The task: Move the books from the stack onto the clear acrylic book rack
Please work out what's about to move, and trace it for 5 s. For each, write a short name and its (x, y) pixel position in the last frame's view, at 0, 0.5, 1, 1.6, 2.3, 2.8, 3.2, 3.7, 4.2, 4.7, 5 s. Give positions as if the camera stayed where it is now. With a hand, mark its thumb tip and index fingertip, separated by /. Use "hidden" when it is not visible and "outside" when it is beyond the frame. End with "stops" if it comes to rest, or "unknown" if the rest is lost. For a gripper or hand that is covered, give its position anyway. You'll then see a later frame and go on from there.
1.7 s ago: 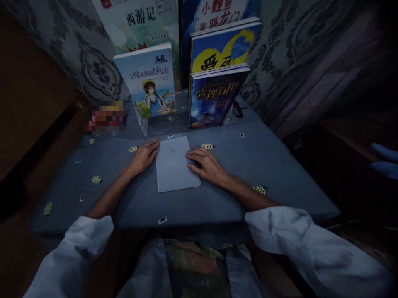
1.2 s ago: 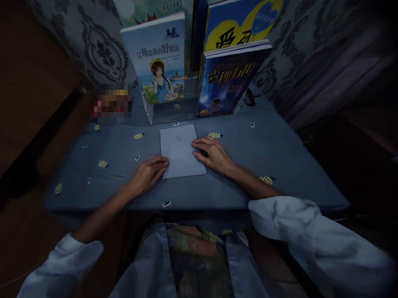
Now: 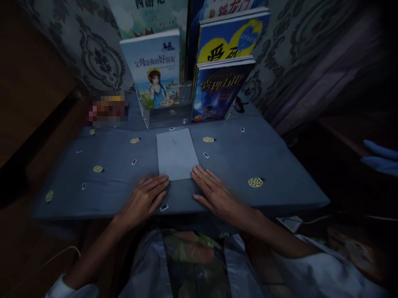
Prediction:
left hand: (164, 192)/(173, 181) (175, 154)/(174, 139) (195, 159)/(199, 144) (176, 143)/(170, 131) (179, 174)/(174, 153) (181, 174)/(175, 155) (180, 174)/(174, 152) (174, 154)/(166, 137) (171, 148)/(163, 136) (170, 154)/(165, 142) (171, 160)/(166, 146)
right hand: (195, 194)/(188, 172) (194, 193)/(188, 172) (195, 193)/(188, 172) (195, 193)/(188, 172) (194, 185)/(187, 174) (157, 155)/(159, 145) (174, 144)/(176, 133) (179, 148)/(181, 135) (182, 165)/(184, 147) (192, 178)/(187, 161) (193, 184)/(187, 166)

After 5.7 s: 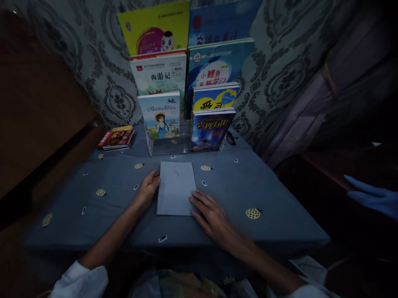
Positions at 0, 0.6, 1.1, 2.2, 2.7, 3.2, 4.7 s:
plain grey notebook: (177, 187) (179, 179) (170, 167) (169, 167) (169, 159) (160, 117) (160, 115)
left hand: (162, 179)/(162, 169) (167, 178)/(171, 170) (156, 174)/(160, 173) (150, 169)/(153, 174) (155, 164)/(155, 164) (141, 122)/(144, 120) (144, 117)/(146, 116)
right hand: (193, 212)/(187, 199) (192, 181)/(191, 168) (190, 173)/(190, 179) (191, 167)/(190, 175) (188, 156)/(183, 156) (179, 114)/(179, 120) (179, 109)/(176, 111)

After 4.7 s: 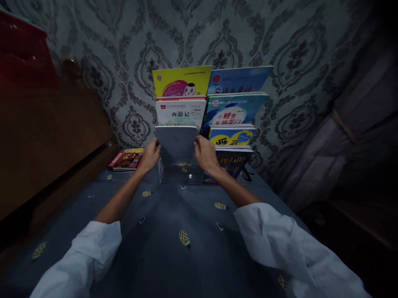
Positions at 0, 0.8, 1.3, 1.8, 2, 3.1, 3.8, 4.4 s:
plain grey notebook: (177, 146) (178, 151) stops
red book with a mask on the cover: (126, 160) (126, 160) (126, 160) (127, 158) (127, 159) (137, 209) (169, 222) (188, 222)
left hand: (160, 145)/(163, 144) (161, 147)/(162, 146) (161, 150)/(163, 147) (142, 170)/(139, 164) (140, 169)/(135, 164) (121, 243)/(130, 222) (156, 227)/(155, 206) (174, 216)/(173, 200)
right hand: (196, 142)/(192, 144) (195, 149)/(192, 142) (194, 152)/(192, 143) (188, 180)/(183, 167) (185, 196)/(179, 183) (184, 207)/(177, 204) (189, 209)/(180, 204) (199, 213)/(191, 205)

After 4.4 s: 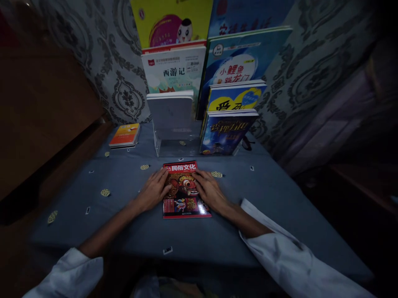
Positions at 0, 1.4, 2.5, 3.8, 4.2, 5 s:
left hand: (171, 186)/(170, 171) (186, 169)/(192, 161) (173, 175)/(175, 166) (192, 176)/(197, 167) (192, 176)/(197, 169) (198, 193)/(205, 186)
right hand: (196, 181)/(188, 175) (190, 174)/(187, 164) (195, 171)/(188, 163) (197, 167)/(190, 161) stops

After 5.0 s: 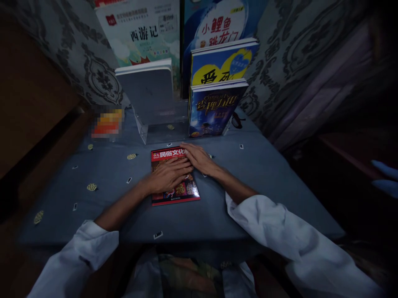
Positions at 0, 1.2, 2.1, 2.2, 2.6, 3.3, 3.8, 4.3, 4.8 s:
left hand: (186, 177)/(194, 170) (177, 188)/(190, 178) (154, 175)/(158, 162) (153, 179)/(157, 165) (153, 183)/(157, 168) (153, 183)/(157, 167) (153, 183)/(157, 167) (153, 183)/(156, 167) (152, 191)/(156, 175)
right hand: (185, 151)/(176, 146) (184, 152)/(177, 146) (184, 152)/(177, 147) (184, 152)/(177, 147) (166, 174)/(159, 167) (163, 163)/(162, 152) (175, 163)/(175, 151) (183, 191)/(177, 172) (189, 200)/(179, 182)

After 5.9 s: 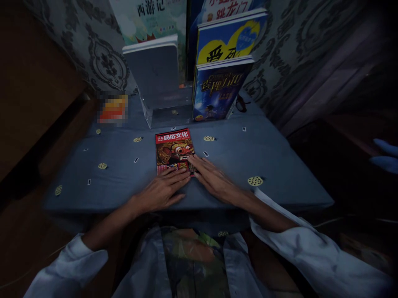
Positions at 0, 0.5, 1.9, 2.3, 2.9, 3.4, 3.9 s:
left hand: (184, 195)/(194, 179) (200, 190)/(204, 178) (170, 142)/(175, 136) (156, 141)/(159, 132) (157, 142)/(159, 132) (157, 142)/(161, 138) (157, 151)/(162, 145)
right hand: (194, 175)/(185, 158) (199, 169)/(192, 150) (197, 173)/(187, 162) (170, 156)/(159, 150) (168, 143)/(164, 136) (183, 141)/(178, 134) (183, 142)/(177, 134)

